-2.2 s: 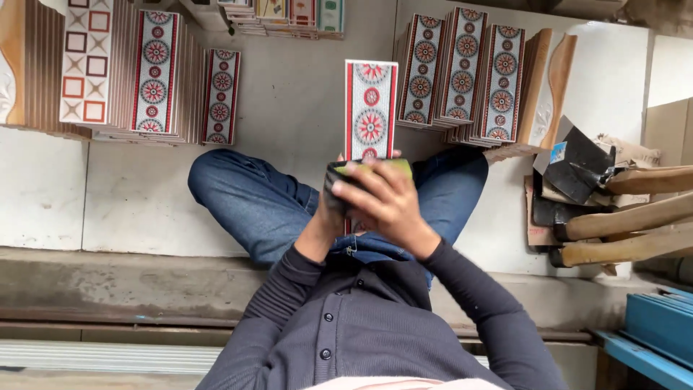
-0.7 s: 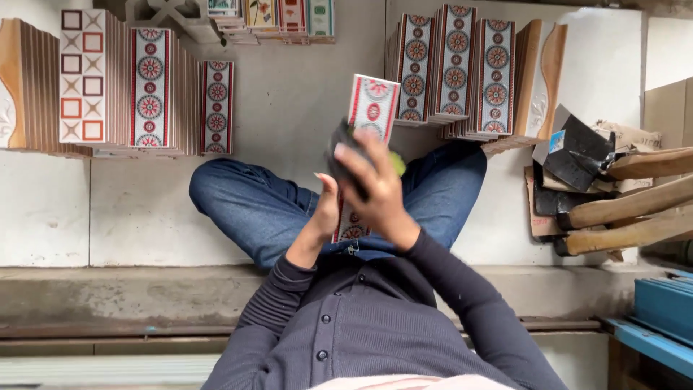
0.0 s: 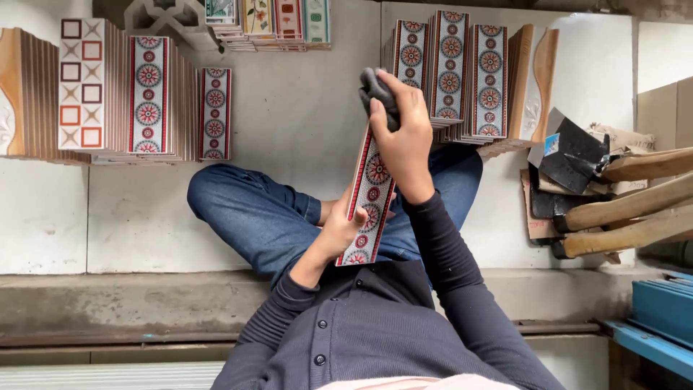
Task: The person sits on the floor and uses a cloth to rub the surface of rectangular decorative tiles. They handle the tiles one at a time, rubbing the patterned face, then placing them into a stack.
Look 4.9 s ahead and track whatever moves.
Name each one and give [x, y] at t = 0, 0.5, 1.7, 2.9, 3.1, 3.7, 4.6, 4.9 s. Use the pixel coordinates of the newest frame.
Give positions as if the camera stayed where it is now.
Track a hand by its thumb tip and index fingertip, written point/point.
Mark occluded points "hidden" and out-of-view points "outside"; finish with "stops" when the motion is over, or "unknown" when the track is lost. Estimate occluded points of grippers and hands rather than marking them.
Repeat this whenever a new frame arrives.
red medallion border tile: [375, 177] [359, 178] [354, 145] [345, 156] [339, 141] [343, 153] [342, 169] [356, 179]
dark gray and green cloth: [378, 95] [405, 100] [354, 183] [365, 151] [343, 180] [340, 170] [331, 166] [359, 122]
left hand: [376, 199]/[384, 173] [359, 198]/[370, 175] [337, 157]/[371, 145] [326, 164]/[346, 140] [319, 157]/[358, 144] [327, 165]/[354, 151] [306, 170]/[348, 161] [342, 191]/[356, 165]
right hand: [374, 100]/[379, 73] [400, 101]/[402, 73] [340, 205]/[348, 178] [354, 162]/[363, 135] [348, 176]/[356, 149] [344, 192]/[336, 160] [328, 185]/[316, 176] [354, 136]/[345, 125]

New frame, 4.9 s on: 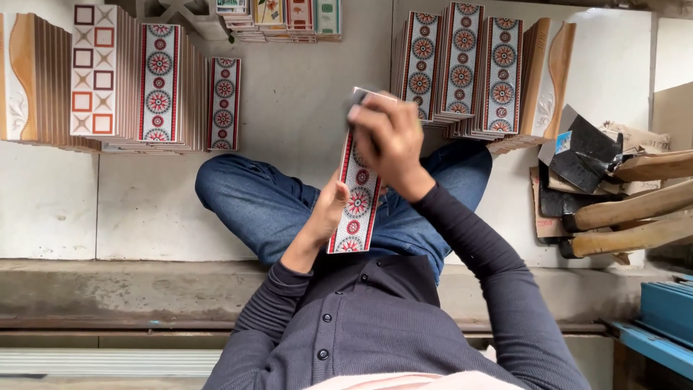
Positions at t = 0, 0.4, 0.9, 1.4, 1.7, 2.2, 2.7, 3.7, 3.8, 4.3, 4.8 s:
red medallion border tile: [362, 174] [372, 176] [370, 184] [370, 177] [375, 176] [371, 179] [358, 171] [356, 158] [359, 161] [344, 139] [353, 142]
dark gray and green cloth: [366, 117] [379, 92] [366, 152] [354, 165] [390, 95] [391, 108] [356, 170] [378, 156] [363, 169] [339, 214] [347, 180]
left hand: [348, 186]/[362, 160] [382, 215]/[373, 174] [381, 219]/[368, 177] [382, 218]/[370, 185] [387, 216]/[379, 171] [377, 213]/[376, 167] [339, 190]/[354, 151] [331, 164]/[363, 161] [339, 158]/[367, 154] [318, 141]/[351, 140] [329, 138]/[368, 141]
right hand: [360, 131]/[352, 119] [374, 100]/[372, 89] [342, 165]/[330, 155] [343, 194]/[329, 181] [384, 98]/[387, 82] [382, 115]/[390, 97] [345, 175]/[349, 151] [360, 162]/[368, 143] [349, 177]/[356, 164] [334, 237]/[329, 227] [341, 196]/[345, 185]

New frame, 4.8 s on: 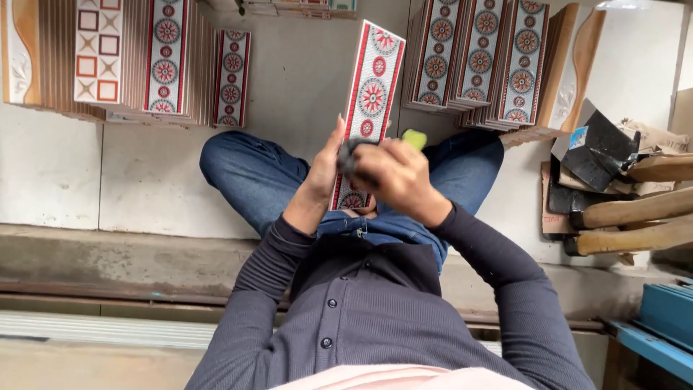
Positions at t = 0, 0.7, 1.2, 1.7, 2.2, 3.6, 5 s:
red medallion border tile: [367, 119] [354, 111] [372, 139] [365, 138] [362, 139] [369, 138] [442, 39]
dark gray and green cloth: [360, 158] [380, 156] [421, 99] [418, 109] [395, 141] [356, 148] [415, 138]
left hand: [342, 113]/[383, 119] [320, 115]/[374, 116] [341, 131]/[376, 144] [323, 120]/[358, 132] [331, 128]/[367, 137] [333, 113]/[369, 118] [426, 52]/[420, 25]
right hand: [352, 175]/[357, 163] [374, 170]/[381, 165] [406, 108]/[421, 102] [405, 121]/[417, 120] [387, 155]/[398, 150] [349, 152]/[348, 138] [414, 112]/[412, 118]

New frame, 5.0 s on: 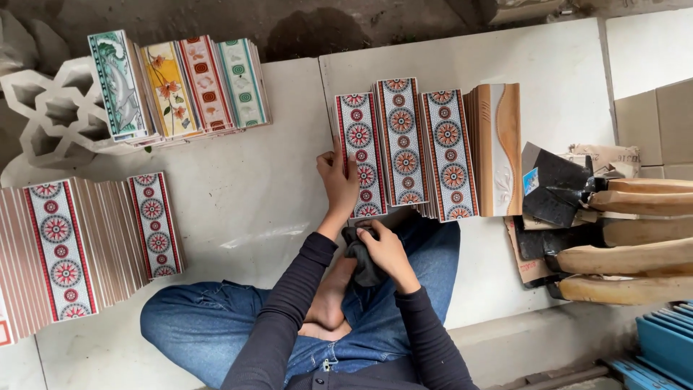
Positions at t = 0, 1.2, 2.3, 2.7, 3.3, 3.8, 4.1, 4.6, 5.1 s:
red medallion border tile: [156, 226] [156, 226] [322, 286] [335, 307] [335, 309] [337, 304] [341, 335] [295, 293] [280, 307]
dark gray and green cloth: [365, 252] [201, 243] outside [310, 356] [305, 387] [306, 382] [356, 323] outside outside
left hand: [351, 158]/[337, 137] [183, 266]/[163, 258] [270, 333]/[312, 282] [336, 369]/[320, 310] [348, 382]/[325, 331] [355, 386]/[323, 323] outside/[322, 326] [247, 361]/[301, 314] [272, 357]/[293, 321]
right hand: [355, 229]/[357, 227] [169, 224]/[187, 214] outside/[295, 375] [314, 370]/[292, 357] outside outside [352, 324]/[353, 299] outside outside

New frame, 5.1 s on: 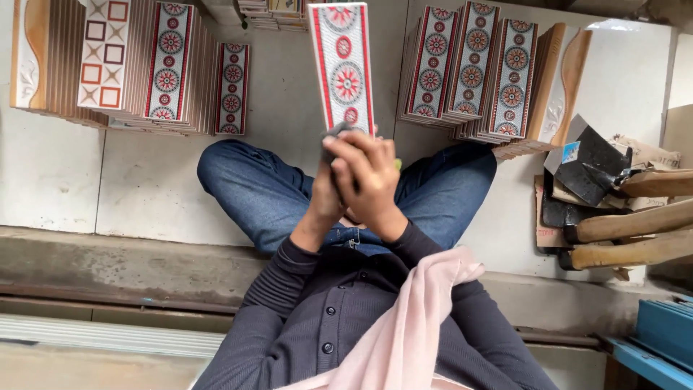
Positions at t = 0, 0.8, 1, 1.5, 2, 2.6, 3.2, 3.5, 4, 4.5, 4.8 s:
red medallion border tile: [349, 110] [355, 113] [378, 147] [379, 148] [360, 133] [332, 103] [359, 142] [368, 148] [350, 94] [424, 54] [433, 50]
dark gray and green cloth: [343, 149] [378, 128] [418, 81] [422, 90] [392, 136] [410, 148] [352, 123] [367, 78] [368, 161] [392, 163] [401, 149]
left hand: [333, 143]/[356, 123] [353, 160]/[354, 145] [366, 186]/[372, 163] [370, 184]/[370, 159] [357, 169]/[363, 149] [321, 143]/[331, 118] [339, 179]/[353, 150] [366, 194]/[353, 149] [330, 128]/[332, 113] [411, 67]/[404, 62] [419, 65]/[411, 56]
right hand: [335, 159]/[326, 142] [386, 113]/[384, 94] [434, 62]/[433, 38] [447, 67]/[445, 42] [408, 97]/[394, 88] [431, 136]/[431, 119] [334, 142]/[332, 116] [364, 86]/[364, 62] [359, 174]/[365, 158] [402, 141]/[402, 137] [411, 127]/[411, 124]

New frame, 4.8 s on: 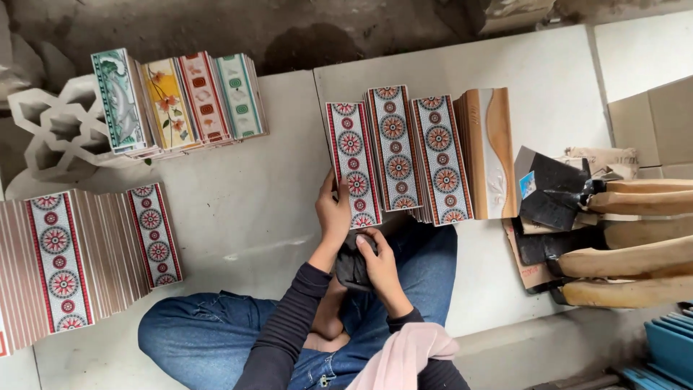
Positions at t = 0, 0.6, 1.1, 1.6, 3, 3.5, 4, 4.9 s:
red medallion border tile: [154, 235] [154, 235] [154, 235] [154, 235] [315, 279] [307, 284] [268, 295] [302, 309]
dark gray and green cloth: [355, 263] [349, 262] [266, 276] [215, 279] [314, 349] [288, 361] [286, 315] [285, 360]
left hand: [345, 177]/[334, 165] [341, 180]/[330, 162] [216, 244]/[198, 238] [171, 270]/[157, 267] [284, 329]/[321, 300] [302, 345]/[312, 310] [262, 344]/[275, 304] [331, 382]/[302, 316]
right hand: [358, 237]/[358, 229] [355, 234]/[357, 228] [248, 251]/[249, 242] [179, 261]/[189, 252] [301, 384]/[285, 368] [296, 381]/[279, 354] outside outside/[264, 366]

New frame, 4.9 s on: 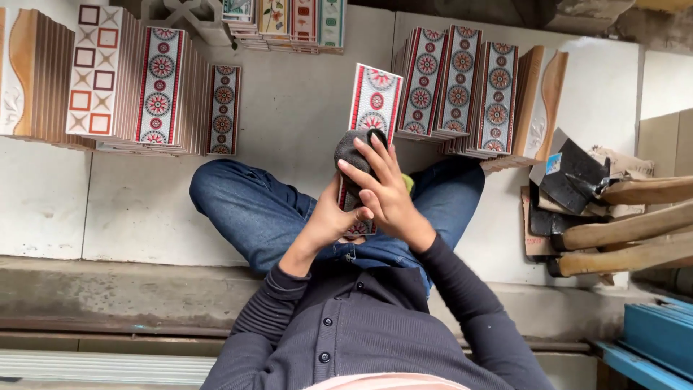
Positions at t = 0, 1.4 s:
dark gray and green cloth: [361, 158] [341, 176]
left hand: [376, 212]/[360, 165] [365, 219]/[356, 200]
right hand: [363, 194]/[340, 163] [345, 203]/[325, 186]

